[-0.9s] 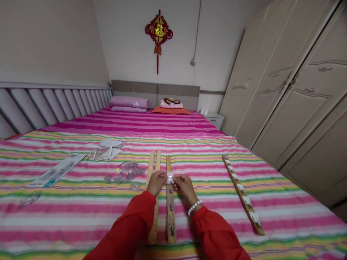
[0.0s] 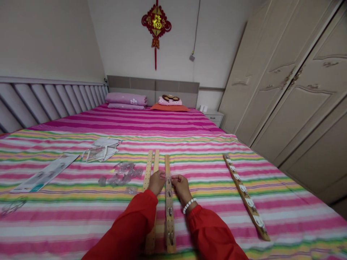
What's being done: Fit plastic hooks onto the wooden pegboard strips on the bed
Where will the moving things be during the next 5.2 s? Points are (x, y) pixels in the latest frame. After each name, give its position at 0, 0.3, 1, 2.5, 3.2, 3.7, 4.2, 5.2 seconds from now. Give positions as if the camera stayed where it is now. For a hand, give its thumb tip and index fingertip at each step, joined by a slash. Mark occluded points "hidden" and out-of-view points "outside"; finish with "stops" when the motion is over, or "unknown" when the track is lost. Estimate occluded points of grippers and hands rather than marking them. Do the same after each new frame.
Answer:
wooden strip with clear hooks: (169, 201) (169, 201) (169, 201) (169, 201) (169, 200) (169, 199) (171, 218) (170, 216)
clear plastic hook: (169, 180) (169, 181) (168, 182) (169, 182) (169, 182) (169, 182) (169, 198) hidden
clear plastic hook: (132, 190) (132, 190) (132, 190) (132, 190) (132, 190) (132, 190) (126, 191) (162, 208)
left hand: (166, 179)/(167, 175) (165, 181)/(165, 176) (165, 182)/(163, 178) (164, 182)/(165, 179) (118, 198)/(118, 195) (122, 198)/(122, 193) (124, 194)/(122, 192) (151, 220)/(159, 218)
right hand: (171, 180)/(172, 179) (171, 180)/(172, 177) (171, 181)/(164, 176) (173, 180)/(173, 176) unknown

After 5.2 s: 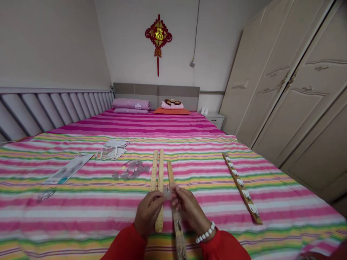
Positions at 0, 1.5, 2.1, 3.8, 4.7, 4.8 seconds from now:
clear plastic hook: (169, 194) (172, 177) (173, 178) (172, 179) (173, 182) (173, 182)
left hand: (161, 201)/(167, 200) (169, 174)/(170, 174) (169, 176)/(170, 177) (168, 180)/(170, 174) (152, 169)/(153, 168) (148, 168)/(147, 166)
right hand: (176, 186)/(172, 191) (175, 178)/(176, 179) (175, 179)/(176, 181) unknown

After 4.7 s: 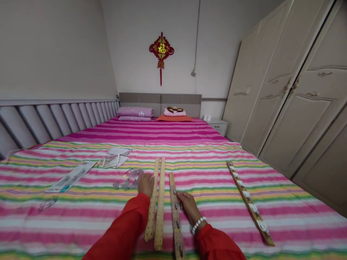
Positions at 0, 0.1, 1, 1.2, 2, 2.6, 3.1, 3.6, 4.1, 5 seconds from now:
clear plastic hook: hidden hidden (143, 184) (142, 185) (144, 190) (144, 191) (146, 191) (159, 191) (171, 192) (177, 192)
left hand: (153, 178)/(154, 177) (149, 177)/(148, 175) (145, 184)/(142, 185) (143, 185)/(141, 185) (143, 193)/(139, 192) (143, 191)/(134, 183) (142, 192)/(143, 192) (152, 195)/(156, 196) (166, 195)/(168, 196) (166, 193)/(167, 193)
right hand: (177, 192)/(178, 199) (178, 191)/(178, 198) (178, 192)/(178, 197) (178, 192)/(178, 197) (178, 193)/(177, 196) (178, 193)/(177, 196) (178, 193)/(177, 196) (178, 188)/(178, 193) (174, 194)/(173, 186) (179, 193)/(181, 196)

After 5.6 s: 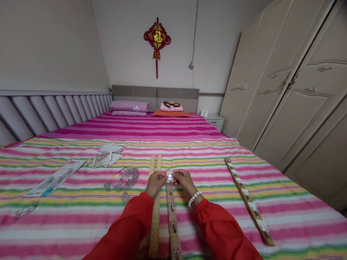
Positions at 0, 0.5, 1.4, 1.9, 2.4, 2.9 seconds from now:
left hand: (169, 177)/(166, 178) (165, 179)/(166, 177) (165, 180)/(168, 179) (166, 180)/(168, 179) (164, 180)/(169, 178) (162, 181)/(166, 172)
right hand: (171, 174)/(173, 173) (171, 175)/(171, 174) (169, 177)/(169, 174) (166, 181)/(167, 175) (168, 182)/(168, 174) (173, 181)/(176, 183)

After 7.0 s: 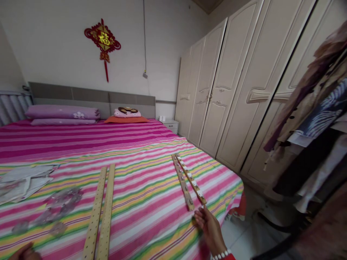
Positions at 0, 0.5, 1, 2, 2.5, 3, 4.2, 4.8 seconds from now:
perforated wooden strip: (107, 210) (107, 210) (107, 210) (103, 219) (119, 218) (122, 215) stops
clear plastic hook: (58, 229) (58, 229) (58, 229) (58, 229) (58, 229) (52, 231) (85, 244) (123, 245)
right hand: (202, 204)/(200, 208) (194, 207)/(195, 208) (194, 209)/(196, 210) (107, 256)/outside (126, 256)/outside (137, 247)/(132, 251) (140, 244)/(140, 253) (126, 238)/(128, 243)

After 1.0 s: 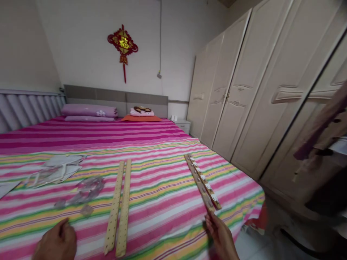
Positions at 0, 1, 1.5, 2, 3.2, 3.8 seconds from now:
perforated wooden strip: (125, 205) (123, 208) (136, 209) (139, 207) stops
clear plastic hook: (87, 210) (87, 210) (87, 210) (81, 212) (109, 228) (139, 235)
left hand: (65, 223)/(68, 222) (62, 230)/(65, 224) (62, 230)/(66, 224) (89, 206)/(75, 212) (106, 235)/(108, 235) (138, 243)/(138, 246)
right hand: (208, 212)/(209, 213) (125, 242)/(126, 253) (142, 245)/(142, 258) (152, 239)/(146, 243) (155, 237)/(155, 245) (142, 229)/(144, 233)

